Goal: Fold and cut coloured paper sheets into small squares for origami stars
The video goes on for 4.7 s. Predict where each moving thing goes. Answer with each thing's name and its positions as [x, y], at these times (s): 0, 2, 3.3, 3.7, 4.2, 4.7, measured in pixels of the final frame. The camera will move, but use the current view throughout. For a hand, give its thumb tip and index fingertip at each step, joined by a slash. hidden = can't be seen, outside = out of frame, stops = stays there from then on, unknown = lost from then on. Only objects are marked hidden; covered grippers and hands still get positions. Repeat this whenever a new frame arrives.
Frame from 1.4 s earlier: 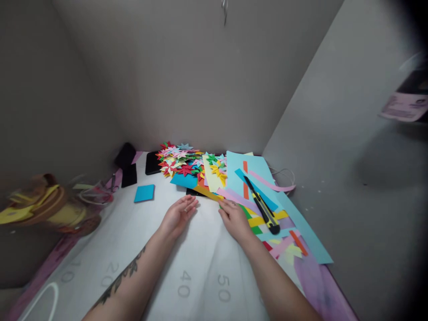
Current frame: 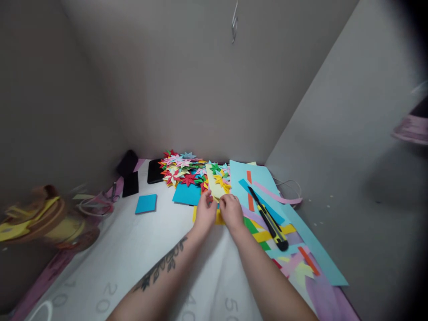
large pale yellow paper sheet: [215, 184] [163, 199] [159, 218] [157, 239] [168, 238] [170, 224]
left hand: [216, 204]/[213, 194] [119, 215]/[124, 207] [133, 243]/[135, 227] [136, 298]/[146, 260] [131, 288]/[152, 266] [138, 260]/[137, 268]
right hand: [224, 200]/[219, 202] [215, 207]/[223, 190] [180, 271]/[175, 251] [191, 271]/[181, 273] [209, 267]/[193, 259] [205, 250]/[206, 261]

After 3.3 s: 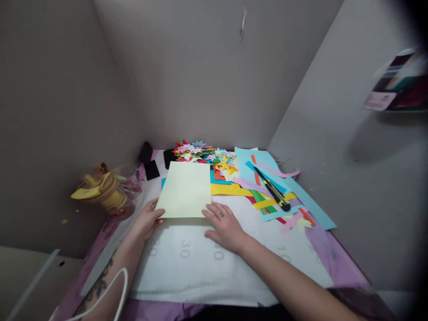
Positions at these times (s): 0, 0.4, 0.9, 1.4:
large pale yellow paper sheet: [187, 189] [188, 203] [195, 204] [195, 195]
left hand: [167, 209]/[164, 200] [177, 246]/[180, 220] [170, 242]/[183, 227] [173, 221]/[173, 228]
right hand: [208, 227]/[203, 211] [218, 223]/[210, 225] [230, 223]/[217, 217] [225, 212]/[227, 220]

